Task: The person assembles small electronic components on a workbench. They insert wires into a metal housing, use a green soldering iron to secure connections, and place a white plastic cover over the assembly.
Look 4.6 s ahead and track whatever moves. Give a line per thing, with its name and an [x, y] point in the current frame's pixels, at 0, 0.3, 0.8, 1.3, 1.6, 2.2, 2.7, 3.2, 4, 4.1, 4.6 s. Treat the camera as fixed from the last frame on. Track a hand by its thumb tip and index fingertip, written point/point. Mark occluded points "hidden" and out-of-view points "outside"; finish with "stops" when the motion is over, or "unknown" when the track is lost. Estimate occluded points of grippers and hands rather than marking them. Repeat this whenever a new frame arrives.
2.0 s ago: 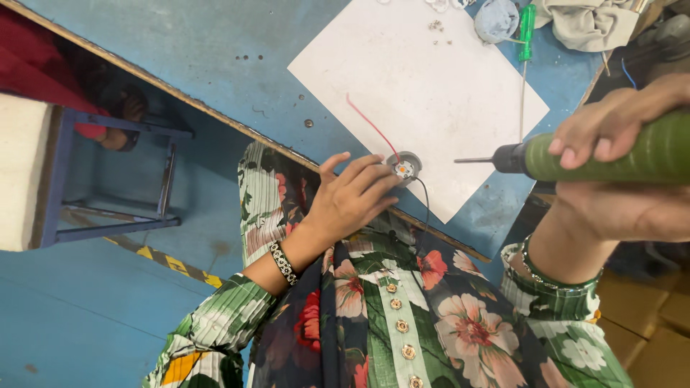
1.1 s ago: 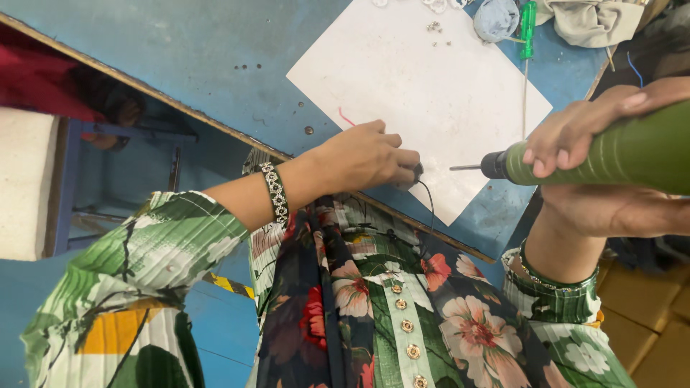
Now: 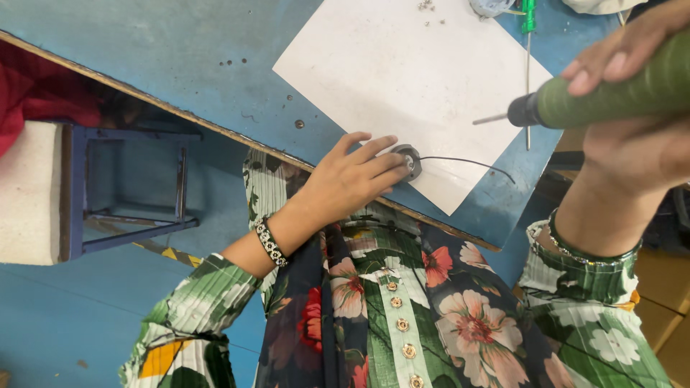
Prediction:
green electric screwdriver: [615, 91] [609, 47] [544, 41] stops
green-handled manual screwdriver: [528, 45] [528, 45] [518, 40] [645, 99] [623, 212] [505, 208] [501, 201] [501, 225] [503, 221] [510, 208] [591, 147]
LED board with red and black wires: [408, 163] [409, 161] [403, 161] [401, 164] [400, 161] [396, 161] [395, 161] [394, 160] [393, 161] [392, 161] [400, 162]
left hand: [388, 185]/[406, 165] [391, 173]/[405, 168] [387, 174]/[399, 166] [389, 195]/[405, 150] [406, 185]/[406, 139] [408, 181]/[398, 142] [406, 182]/[396, 143] [403, 182]/[397, 142] [403, 181]/[395, 143] [403, 181]/[395, 143] [390, 180]/[399, 169]
right hand: [604, 99]/[607, 82] [619, 86]/[621, 63] [504, 80]/[525, 68] [634, 109]/[634, 103] [585, 190]/[566, 186] [452, 178]/[450, 180] [451, 173]/[446, 178] [454, 182]/[446, 185] [457, 179]/[445, 183] [458, 177]/[451, 174] [537, 157]/[522, 166]

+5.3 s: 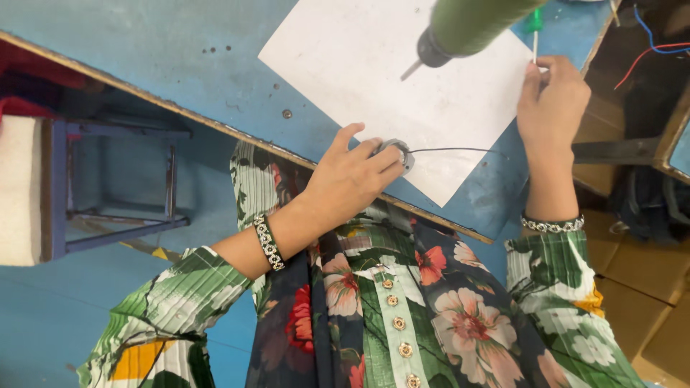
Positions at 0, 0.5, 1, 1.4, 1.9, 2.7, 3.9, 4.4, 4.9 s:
green electric screwdriver: [474, 19] [474, 19] [636, 80] [592, 127] [598, 133] [573, 157] [572, 193] [556, 193] [560, 156]
green-handled manual screwdriver: [536, 38] [521, 45] stops
round grey metal housing: [398, 156] [397, 157] [397, 155] [396, 154] [398, 155] [398, 154] [396, 160] [389, 151] [379, 148]
LED board with red and black wires: [399, 156] [398, 157] [399, 155] [397, 156] [399, 155] [400, 155] [394, 160] [387, 154] [376, 149]
left hand: [381, 172]/[395, 162] [381, 173]/[397, 161] [383, 172]/[396, 163] [382, 171]/[395, 162] [384, 170]/[396, 161] [386, 171]/[397, 163] [394, 187]/[406, 136] [382, 198]/[389, 170] [353, 155]/[363, 154]
right hand: [533, 70]/[537, 64] outside outside/[672, 18] outside/[594, 90] outside/[598, 89] outside/[549, 127] [665, 226]/[653, 219] outside/[642, 186] [663, 167]/[646, 173]

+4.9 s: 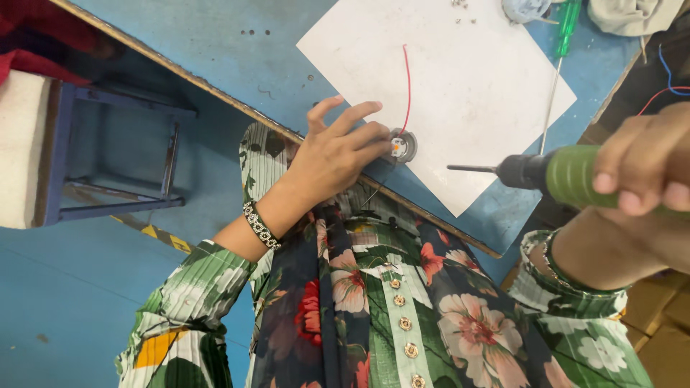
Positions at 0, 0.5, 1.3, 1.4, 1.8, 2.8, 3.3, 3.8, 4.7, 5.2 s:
green electric screwdriver: [593, 178] [589, 170] [556, 167] [548, 170] [527, 177] [539, 153] hidden hidden [592, 197] [537, 156]
round grey metal housing: [401, 145] [400, 144] [401, 150] [398, 149] [396, 153] [392, 147] [386, 137] stops
left hand: [373, 150]/[384, 150] [373, 157]/[385, 151] [379, 161]/[389, 154] [388, 176]/[391, 135] [396, 178]/[396, 131] [384, 168]/[396, 129] [390, 167]/[384, 100] [393, 166]/[384, 105] [390, 163]/[391, 115] [388, 163]/[387, 115]
right hand: outside/[673, 204] outside/[649, 142] [676, 258]/[610, 128] [671, 268]/[590, 141] [640, 255]/[581, 165] [654, 229]/[586, 146] unknown

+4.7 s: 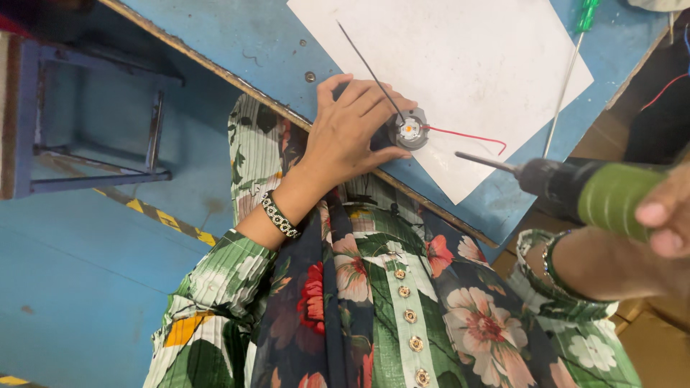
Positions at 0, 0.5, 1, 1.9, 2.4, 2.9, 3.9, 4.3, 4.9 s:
green electric screwdriver: [620, 198] [570, 155] [560, 147] [562, 125] [546, 105] [540, 99] [534, 79] [534, 89] [539, 97]
left hand: [405, 156]/[411, 105] [402, 155]/[406, 105] [406, 156]/[408, 103] [405, 152]/[407, 103] [405, 153]/[408, 106] [404, 154]/[410, 102] [403, 154]/[411, 100] [404, 154]/[410, 100] [417, 148]/[410, 100]
right hand: [638, 229]/[679, 230] [578, 180]/[624, 162] [613, 176]/[622, 154] outside/[606, 126] [685, 165]/[587, 89] [681, 165]/[563, 84] [667, 167]/[538, 79] [673, 160]/[555, 84] [681, 156]/[553, 82]

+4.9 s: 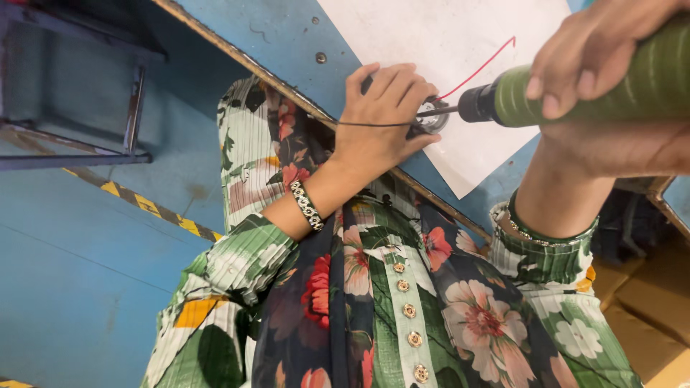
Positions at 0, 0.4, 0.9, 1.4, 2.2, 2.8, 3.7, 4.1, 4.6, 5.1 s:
green electric screwdriver: [588, 88] [605, 114] [609, 111] [609, 97] [611, 136] [621, 131] [602, 139] [605, 136] [629, 146] [622, 133]
left hand: [434, 139]/[433, 88] [430, 142]/[436, 94] [429, 142]/[437, 92] [428, 143]/[443, 89] [433, 150]/[446, 83] [440, 100]/[434, 89] [427, 140]/[446, 85] [427, 139]/[448, 84] [403, 132]/[390, 81] [424, 137]/[447, 88]
right hand: outside/[601, 73] [677, 128]/[660, 110] outside/[670, 122] outside/[662, 107] outside/[677, 156] outside/[676, 169] outside/[651, 151] outside/[653, 147] outside/[679, 163] outside/[687, 131]

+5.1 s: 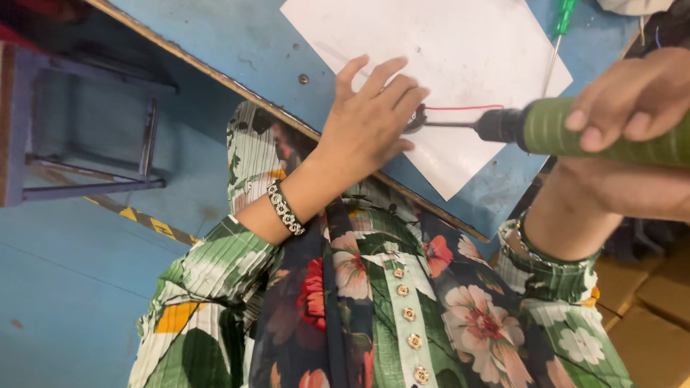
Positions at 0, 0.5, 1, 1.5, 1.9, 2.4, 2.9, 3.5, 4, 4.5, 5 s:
green electric screwdriver: [593, 129] [570, 110] [571, 102] [580, 113] [601, 112] [656, 65] [676, 54] stops
round grey metal housing: [413, 116] [412, 115] [414, 117] [411, 117] [415, 113] [415, 113] [422, 112] [422, 127] [428, 117] stops
LED board with red and black wires: [413, 115] [412, 114] [415, 114] [409, 115] [415, 111] [415, 111] [423, 107] [428, 123] [436, 144] [426, 155] [433, 169]
left hand: [410, 143]/[425, 95] [406, 136]/[421, 103] [405, 138]/[421, 105] [411, 142]/[422, 98] [422, 108]/[417, 98] [420, 24]/outside [431, 137]/[426, 90] [426, 145]/[428, 104] [426, 155]/[415, 134] [414, 154]/[411, 134] [411, 166]/[420, 154]
right hand: outside/[646, 123] outside/[612, 98] outside/[599, 88] [614, 139]/[650, 118] [640, 139]/[664, 118] [643, 144]/[637, 135] [438, 104]/[443, 89] [445, 115]/[443, 114] [464, 152]/[460, 150] [452, 177]/[448, 175] [570, 163]/[573, 144]

